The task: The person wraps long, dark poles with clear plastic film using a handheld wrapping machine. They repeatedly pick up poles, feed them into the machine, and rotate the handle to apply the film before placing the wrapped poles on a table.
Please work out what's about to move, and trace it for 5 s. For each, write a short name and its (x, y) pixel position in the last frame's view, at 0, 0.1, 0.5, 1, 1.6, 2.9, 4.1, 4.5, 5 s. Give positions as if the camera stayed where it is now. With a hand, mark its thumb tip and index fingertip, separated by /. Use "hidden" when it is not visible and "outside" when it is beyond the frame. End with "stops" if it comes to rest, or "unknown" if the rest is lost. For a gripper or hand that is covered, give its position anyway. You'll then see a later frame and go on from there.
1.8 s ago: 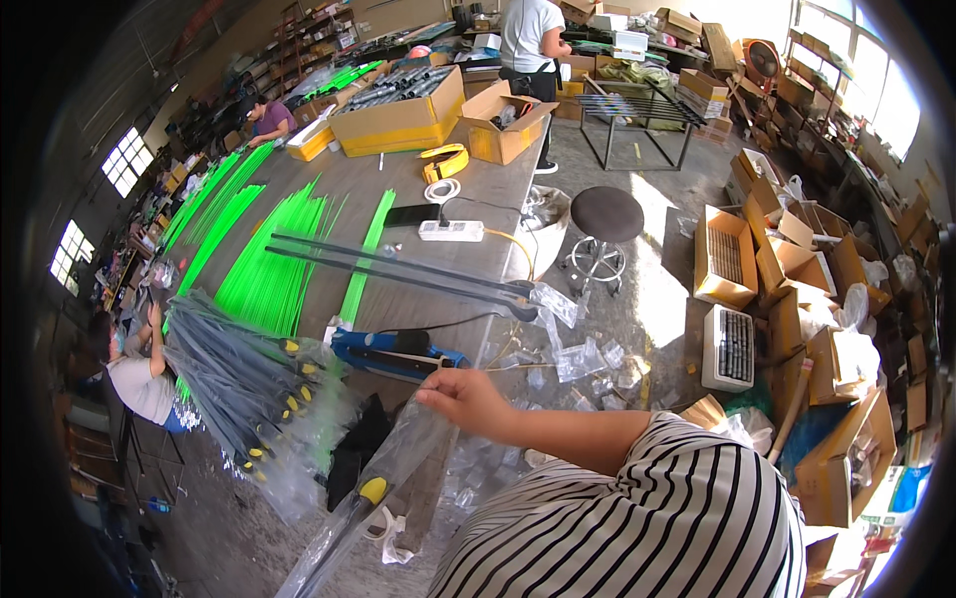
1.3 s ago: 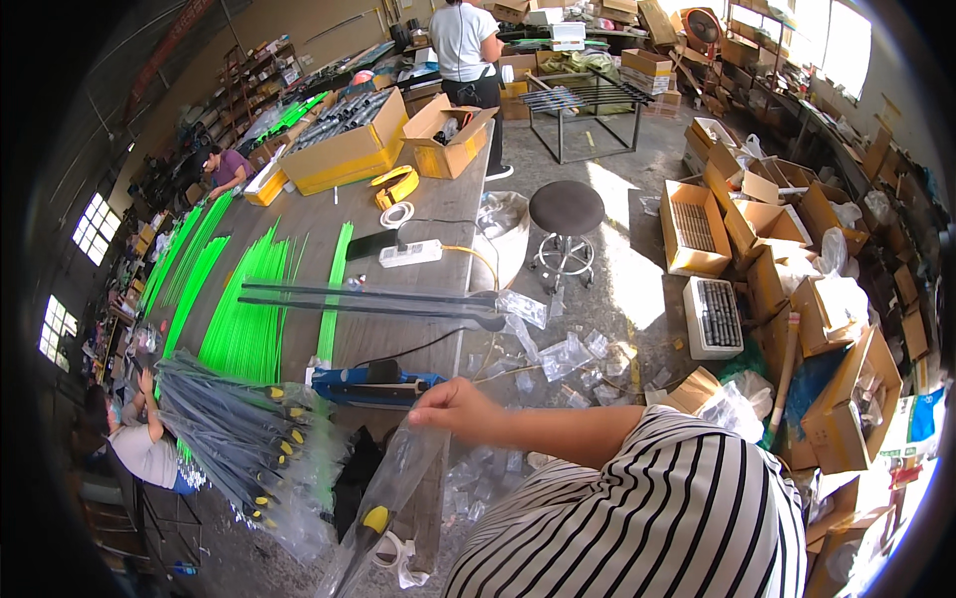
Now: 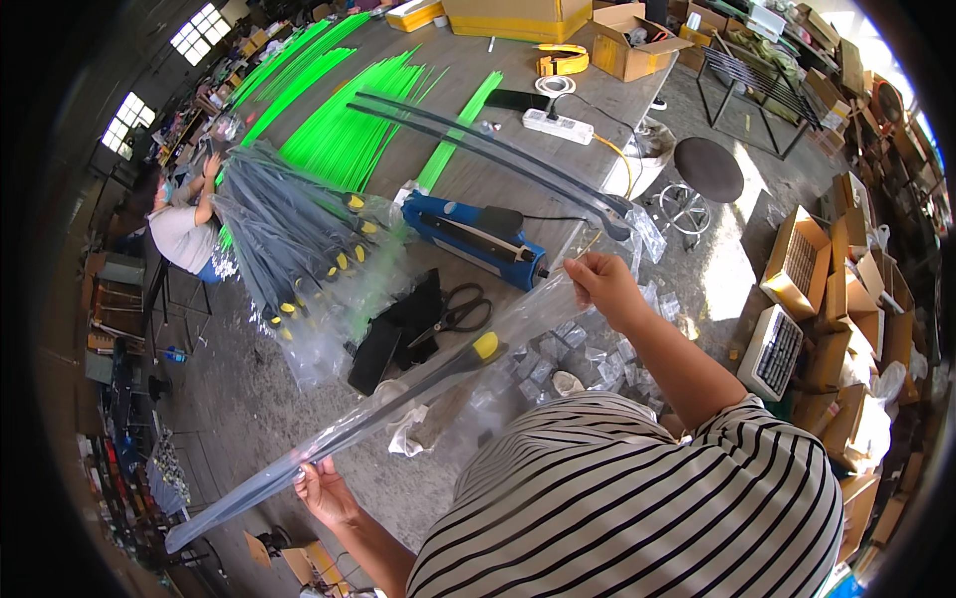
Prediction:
dark pole in clear plastic sleeve: (373, 414) (378, 415) (393, 391) (394, 366) (401, 378) (398, 382) (407, 377) stops
left hand: (304, 467)/(297, 455) (311, 464)/(308, 456) (346, 436)/(342, 427) (366, 403)/(360, 397) (379, 413)/(370, 405) (381, 413)/(373, 409) (389, 409)/(382, 406) stops
right hand: (568, 263)/(572, 284) (570, 259)/(578, 277) (553, 230)/(560, 239) (510, 187)/(520, 194) (545, 230)/(535, 209) (520, 268)/(505, 238) (556, 246)/(527, 229) (559, 256)/(534, 242) (552, 258)/(538, 249)

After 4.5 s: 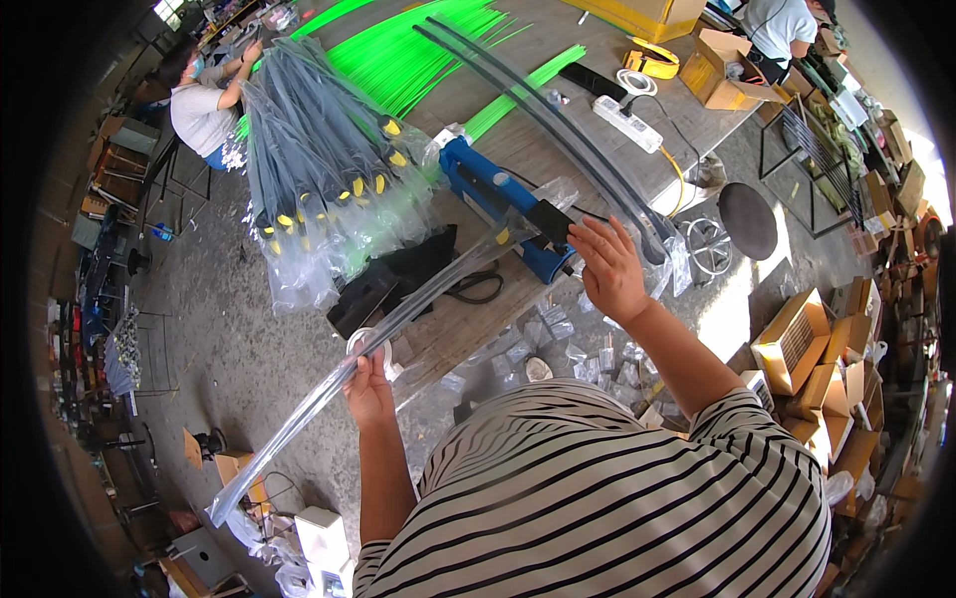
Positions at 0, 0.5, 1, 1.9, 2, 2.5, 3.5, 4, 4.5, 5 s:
dark pole in clear plastic sleeve: (388, 326) (388, 327) (390, 319) (303, 415) (300, 411) (439, 112) (500, 119) stops
left hand: (362, 360)/(356, 355) (363, 360)/(357, 351) (362, 357)/(357, 348) (321, 427)/(312, 422) (321, 424)/(312, 418) (362, 385)/(375, 373) unknown
right hand: (594, 262)/(576, 238) (586, 260)/(575, 247) (591, 262)/(577, 243) (484, 417)/(469, 383) (487, 421)/(475, 389) (620, 345)/(624, 341) (632, 212)/(640, 204) (623, 248)/(624, 241) (447, 278)/(453, 272) (336, 176)/(352, 160)

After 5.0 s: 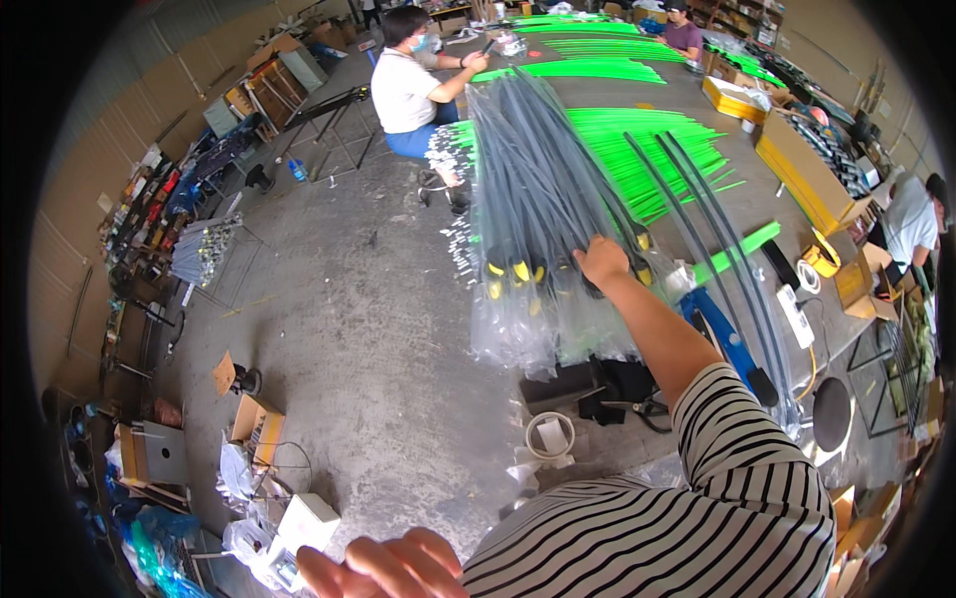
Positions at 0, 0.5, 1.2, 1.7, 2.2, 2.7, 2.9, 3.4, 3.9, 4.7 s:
dark pole in clear plastic sleeve: (550, 187) (553, 188) (450, 408) (479, 400) (476, 388) (500, 399) (503, 405) (510, 455) (603, 467) (569, 481)
left hand: outside (376, 516)/(392, 500) (358, 367)/(387, 350) (469, 417)/(479, 401) (358, 342)/(379, 329) (426, 374)/(432, 367) (425, 385)/(436, 374) (404, 408)/(403, 400) (296, 438)/(306, 429) (273, 453)/(281, 438)
right hand: (577, 252)/(594, 245) (624, 280)/(633, 287) (660, 574)/(658, 570) (687, 540)/(686, 532) (712, 526)/(714, 518) (709, 530)/(728, 525) (708, 534)/(724, 531) (711, 526)/(714, 514) (820, 448)/(803, 435) (791, 424)/(784, 448)

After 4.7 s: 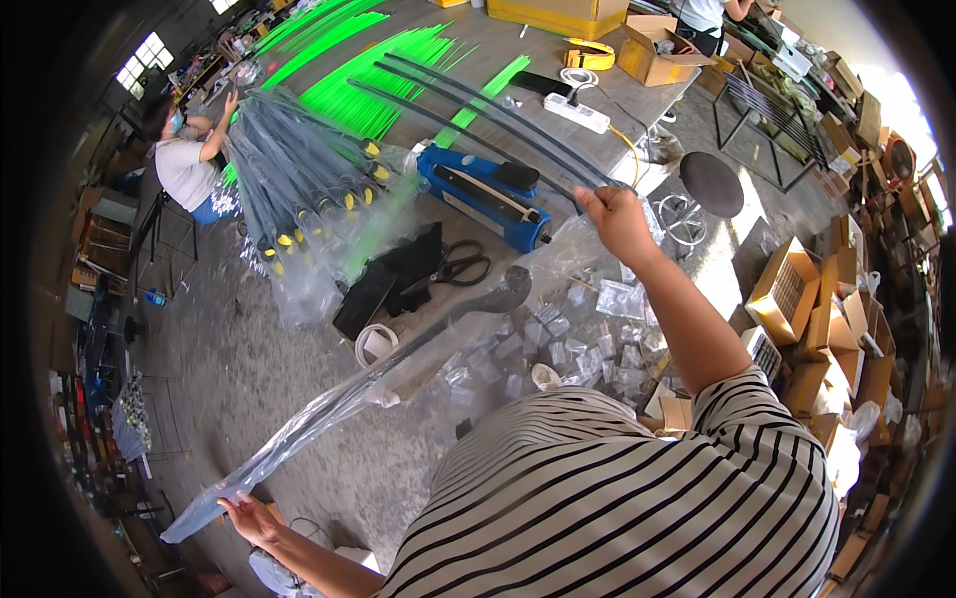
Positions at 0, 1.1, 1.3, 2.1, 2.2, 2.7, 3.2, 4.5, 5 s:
dark pole in clear plastic sleeve: (373, 374) (361, 337) (370, 338) (350, 352) (341, 357) (309, 367) (334, 364) (343, 386) (359, 377)
left hand: (220, 506)/(217, 490) (249, 435)/(251, 426) (246, 442)/(247, 434) (238, 452)/(238, 439) (234, 449)/(235, 439) (282, 383)/(278, 376) (340, 357)/(335, 349) (283, 435)/(280, 427) unknown
right hand: (580, 189)/(601, 217) (470, 274)/(465, 285) (475, 288)/(469, 290) (502, 242)/(487, 242) (506, 234)/(492, 238) (488, 250)/(477, 252) (449, 292)/(436, 300) (540, 230)/(533, 253) (533, 224)/(537, 241)

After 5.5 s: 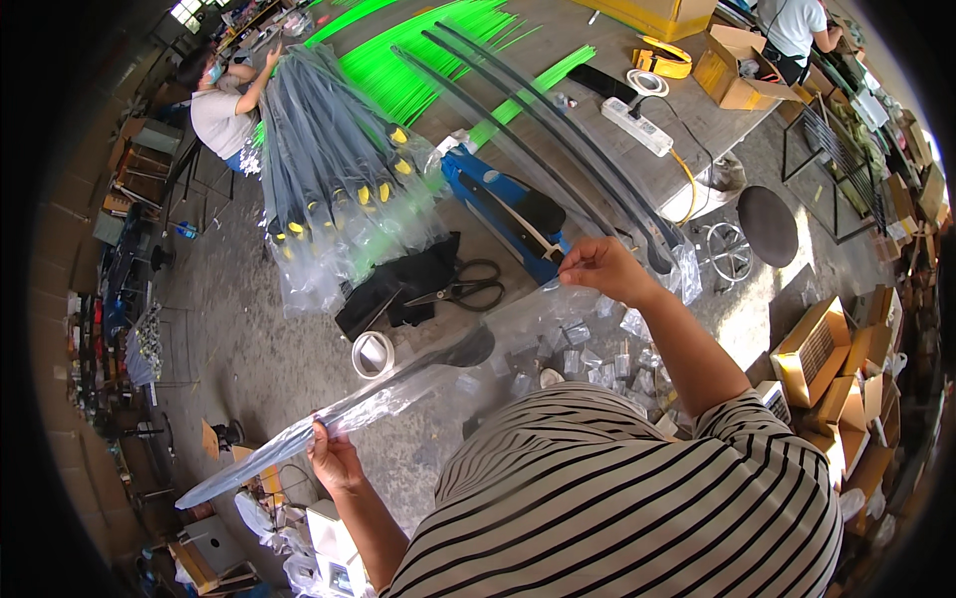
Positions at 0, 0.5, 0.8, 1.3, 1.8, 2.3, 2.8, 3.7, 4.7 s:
dark pole in clear plastic sleeve: (367, 395) (391, 403) (394, 396) (392, 357) (395, 334) (394, 334) (398, 329) stops
left hand: (314, 429)/(312, 417) (323, 443)/(319, 433) (331, 438)/(328, 429) (354, 380)/(357, 374) (375, 350)/(372, 343) (378, 351)/(375, 343) (379, 347)/(373, 340) (386, 345)/(382, 340) (386, 349)/(385, 342)
right hand: (565, 286)/(559, 267) (581, 257)/(579, 265) (564, 253)/(565, 268) (557, 204)/(563, 209) (554, 176)/(564, 181) (579, 175)/(581, 163) (539, 277)/(534, 226) (539, 268)/(539, 213) (592, 266)/(568, 249)

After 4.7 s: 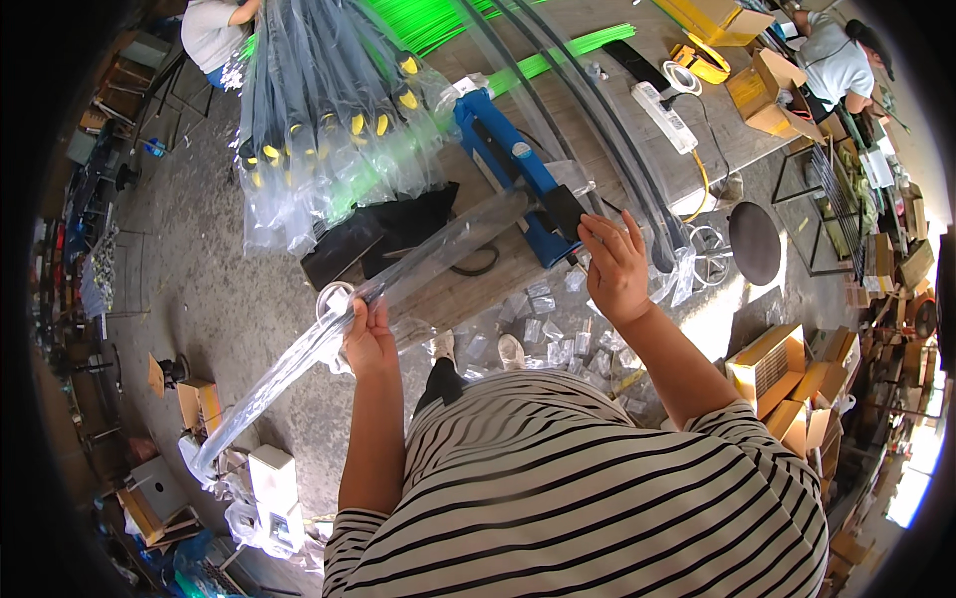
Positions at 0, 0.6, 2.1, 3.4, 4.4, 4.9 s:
dark pole in clear plastic sleeve: (381, 287) (380, 278) (553, 79) (555, 90) stops
dark pole in clear plastic sleeve: hidden hidden hidden (272, 87) (296, 217) (298, 244)
left hand: (356, 303)/(355, 295) (353, 302)/(353, 295) (346, 332)/(356, 320) (386, 178)/(371, 171) (265, 193)/(285, 197) (366, 265)/(367, 256)
right hand: (605, 252)/(586, 229) (596, 251)/(584, 230) (649, 224)/(652, 210) (444, 209)/(468, 165) (601, 363)/(610, 360) (575, 363)/(580, 358)

